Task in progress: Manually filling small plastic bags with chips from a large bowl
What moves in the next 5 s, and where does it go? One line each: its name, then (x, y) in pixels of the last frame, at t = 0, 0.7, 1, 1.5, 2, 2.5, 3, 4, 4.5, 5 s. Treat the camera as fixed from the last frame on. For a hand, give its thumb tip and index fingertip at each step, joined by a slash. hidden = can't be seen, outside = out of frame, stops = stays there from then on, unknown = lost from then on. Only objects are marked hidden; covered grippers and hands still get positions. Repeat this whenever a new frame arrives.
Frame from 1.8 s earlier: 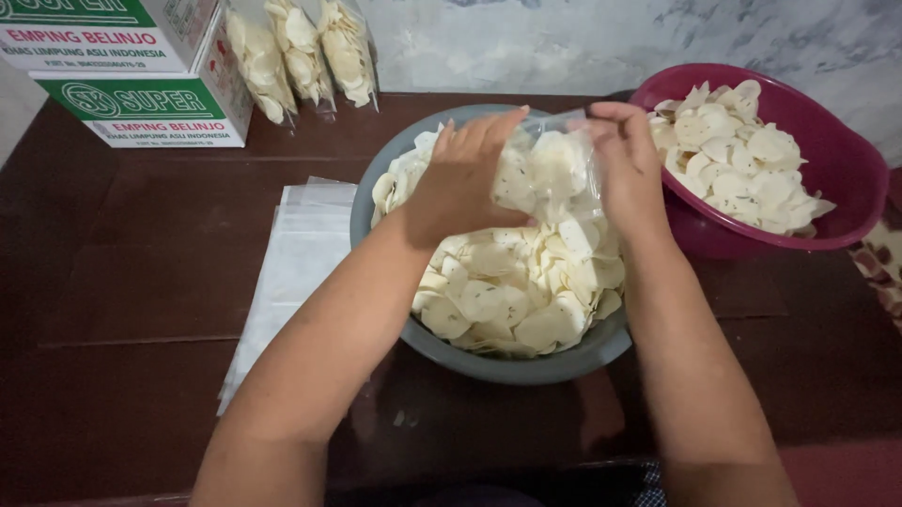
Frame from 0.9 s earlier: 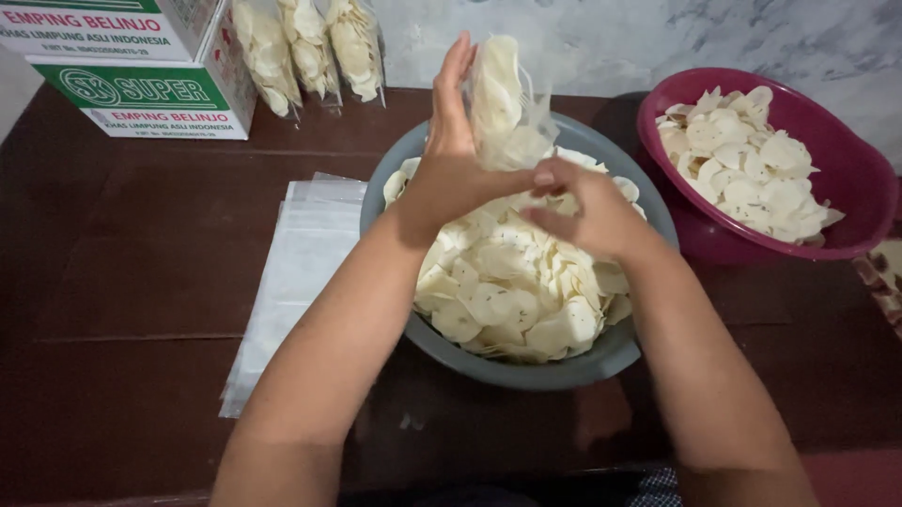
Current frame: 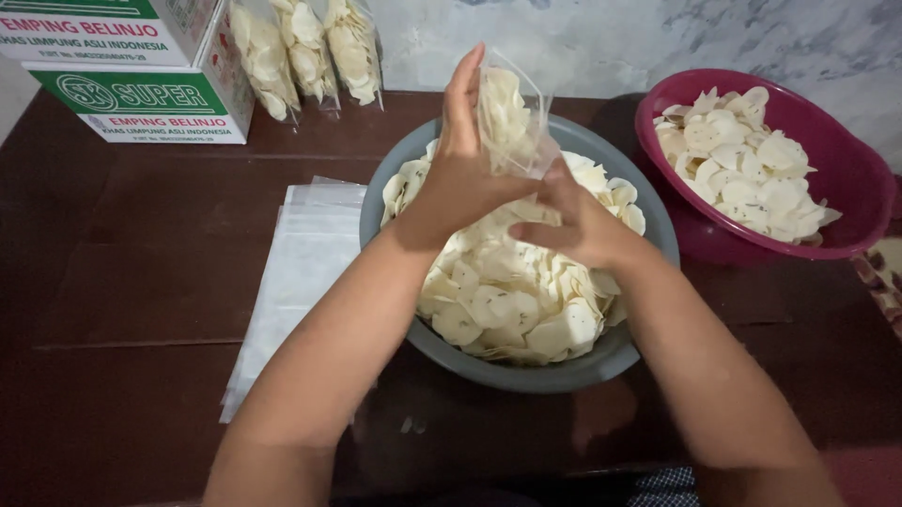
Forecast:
clear plastic bag of chips: (512, 118) (531, 146) (530, 155) (532, 152) (547, 159) (534, 175) (521, 168) (517, 163) (516, 161) (524, 164)
left hand: (556, 185)/(482, 51) (543, 194)/(503, 66) (507, 207)/(477, 142) (445, 178)/(441, 164) (459, 208)/(453, 164) (520, 229)/(488, 140) (460, 159)/(475, 156) (447, 161)/(464, 161) (447, 164)/(465, 162) (453, 167)/(469, 163)
right hand: (523, 228)/(528, 141) (551, 140)/(568, 134) (576, 82)/(598, 76) (574, 76)/(582, 53) (629, 79)/(660, 133) (530, 129)/(578, 177) (535, 100)/(533, 108) (544, 201)/(538, 195) (536, 207)/(526, 177) (522, 220)/(512, 200)

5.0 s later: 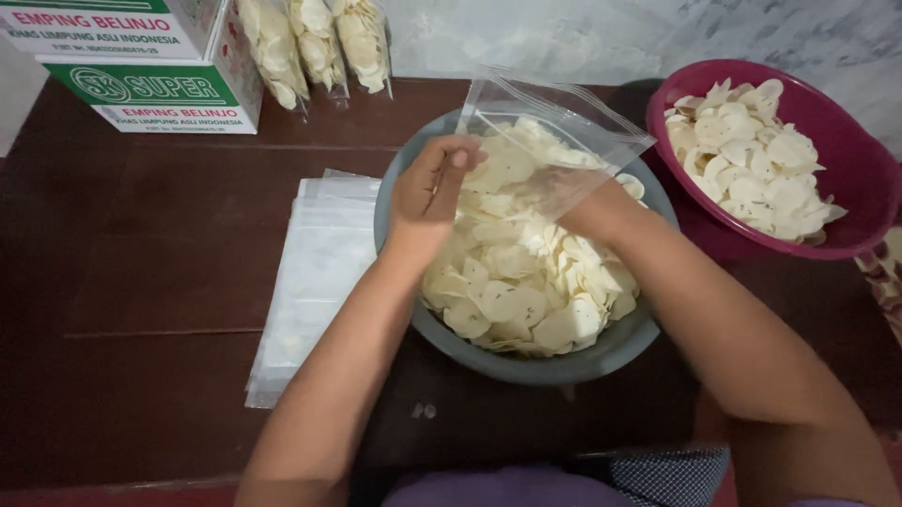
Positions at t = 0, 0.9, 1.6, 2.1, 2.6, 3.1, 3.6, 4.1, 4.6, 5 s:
clear plastic bag of chips: (536, 152) (532, 161) (528, 164) (512, 171) (527, 181) (529, 191) (538, 199) (538, 204) (535, 199) (532, 210)
handful of pale round chips: hidden (601, 40) (554, 148) hidden hidden hidden hidden hidden hidden hidden
left hand: (463, 154)/(480, 151) (456, 159)/(476, 158) (460, 165)/(475, 151) (462, 159)/(475, 147) (473, 166)/(491, 153) (497, 172)/(514, 162) (523, 248)/(516, 164) (506, 243)/(514, 171) (505, 225)/(513, 182) (510, 250)/(516, 171)
right hand: (530, 208)/(520, 187) (615, 55)/outside (567, 128)/(541, 121) (515, 138)/(540, 144) (515, 169)/(532, 199) (556, 204)/(542, 233) (581, 206)/(482, 205) (566, 217)/(481, 221) (559, 219)/(504, 219) (565, 223)/(508, 237)

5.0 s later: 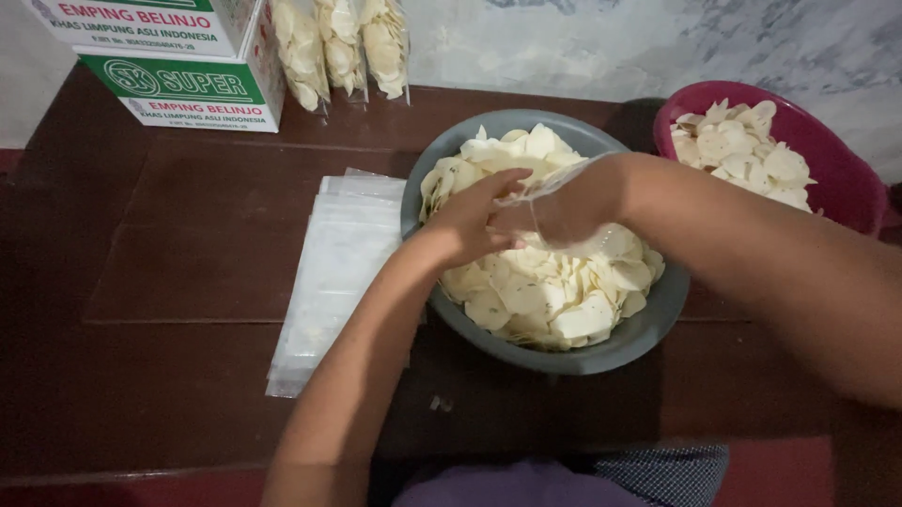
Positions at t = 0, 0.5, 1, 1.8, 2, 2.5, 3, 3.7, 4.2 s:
clear plastic bag of chips: (543, 211) (543, 208) (545, 202) (552, 204) (551, 200) (546, 186) (549, 161) (537, 159) (540, 156)
left hand: (519, 250)/(528, 174) (521, 244)/(529, 170) (518, 236)/(520, 172) (522, 234)/(523, 176) (524, 227)/(527, 184) (520, 234)/(501, 143) (509, 202)/(492, 148) (497, 198)/(483, 149) (499, 195)/(483, 148)
right hand: (576, 224)/(519, 236) (579, 217)/(523, 220) (577, 211)/(515, 213) (570, 217)/(537, 225) (584, 207)/(556, 218) (581, 189)/(555, 152) (638, 50)/(635, 55) (552, 196)/(552, 178) (575, 190)/(570, 183)

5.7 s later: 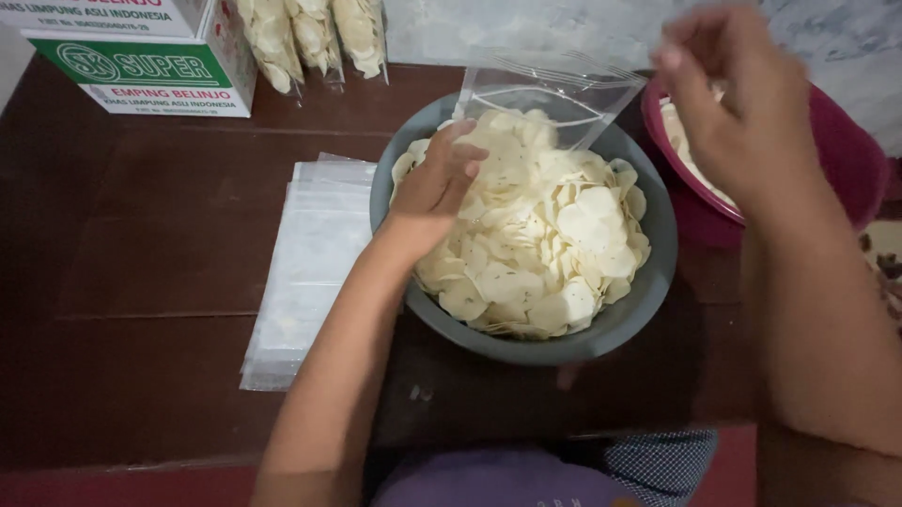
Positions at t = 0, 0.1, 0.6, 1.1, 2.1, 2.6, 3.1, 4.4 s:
handful of pale round chips: hidden hidden (576, 208) (670, 28) (527, 86) (583, 107) hidden hidden
left hand: (473, 169)/(468, 128) (476, 171)/(470, 129) (472, 164)/(475, 125) (475, 169)/(471, 133) (490, 177)/(480, 135) (474, 162)/(476, 133) (462, 153)/(466, 148) (466, 150)/(447, 95)
right hand: (667, 58)/(679, 40) (621, 167)/(609, 151) (574, 188)/(564, 179) (697, 42)/outside (579, 112)/(578, 111) (611, 131)/(553, 90) (657, 48)/(647, 42) (681, 17)/(677, 1)

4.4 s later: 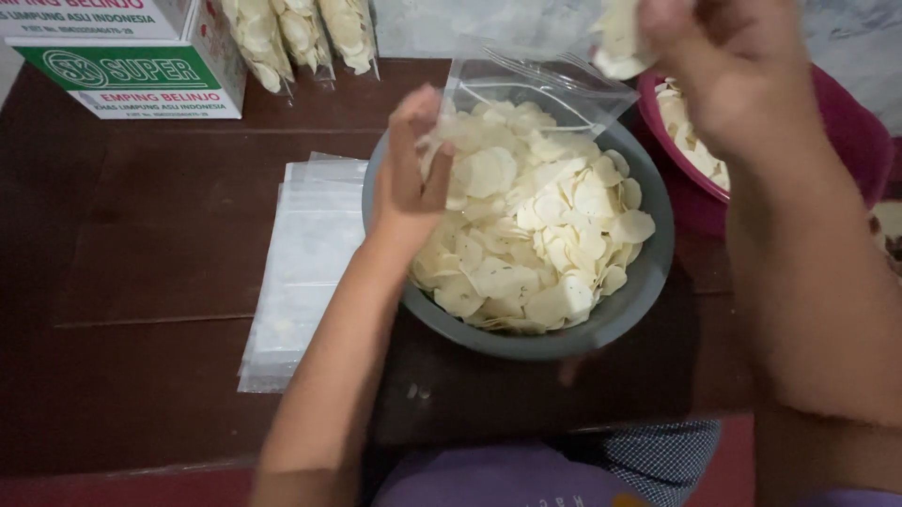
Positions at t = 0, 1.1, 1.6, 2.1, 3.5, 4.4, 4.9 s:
clear plastic bag of chips: (519, 138) (523, 145) (530, 139) (517, 135) (504, 140) stops
handful of pale round chips: (620, 37) (550, 58) hidden hidden hidden hidden hidden
left hand: (450, 149)/(428, 95) (514, 72)/(503, 64) (503, 80)/(498, 73) (492, 74)/(484, 75) (486, 72)/(476, 66) (484, 68)/(475, 55) (488, 71)/(476, 57)
right hand: (653, 9)/outside (553, 53)/(545, 38) (587, 8)/outside (529, 150)/(525, 138) (593, 3)/outside (523, 209)/(522, 168) (532, 234)/(522, 188)

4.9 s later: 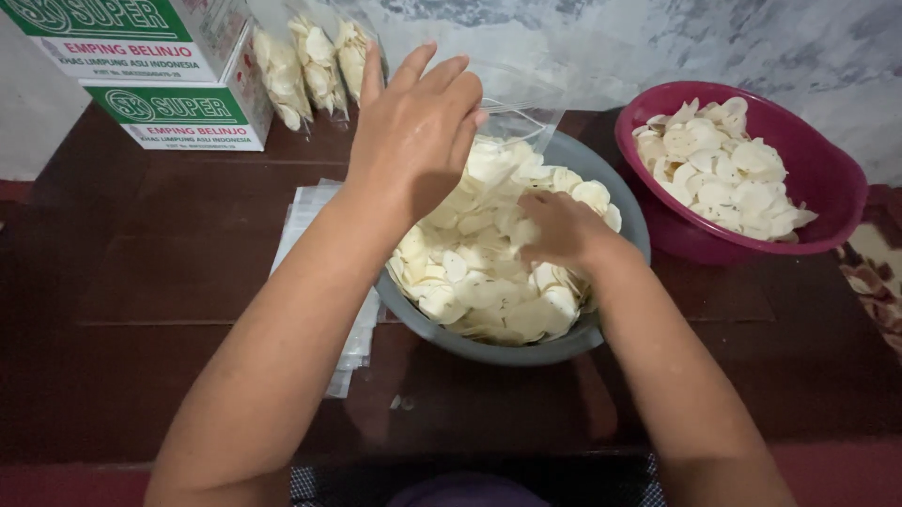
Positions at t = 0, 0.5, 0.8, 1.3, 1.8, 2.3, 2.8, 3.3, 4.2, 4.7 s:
clear plastic bag of chips: (490, 166) (498, 162) (499, 161) (495, 165) (490, 168) (499, 174) (513, 188) (512, 185) (500, 185) (497, 195)
handful of pale round chips: (527, 232) (546, 173) (559, 152) (537, 36) (499, 141) hidden hidden hidden hidden hidden
left hand: (478, 113)/(468, 101) (478, 116)/(471, 99) (476, 119)/(469, 107) (479, 130)/(471, 124) (480, 120)/(471, 108) (509, 215)/(427, 120) (491, 237)/(468, 160) (494, 228)/(473, 160) (487, 220)/(472, 176) (483, 224)/(473, 165)
right hand: (532, 262)/(525, 219) (550, 189)/(553, 174) (555, 160)/(559, 148) (536, 31)/(544, 4) (524, 82)/(500, 77) (515, 83)/(514, 108) (538, 186)/(505, 189) (551, 179)/(517, 171) (540, 182)/(501, 173) (488, 199)/(486, 194)

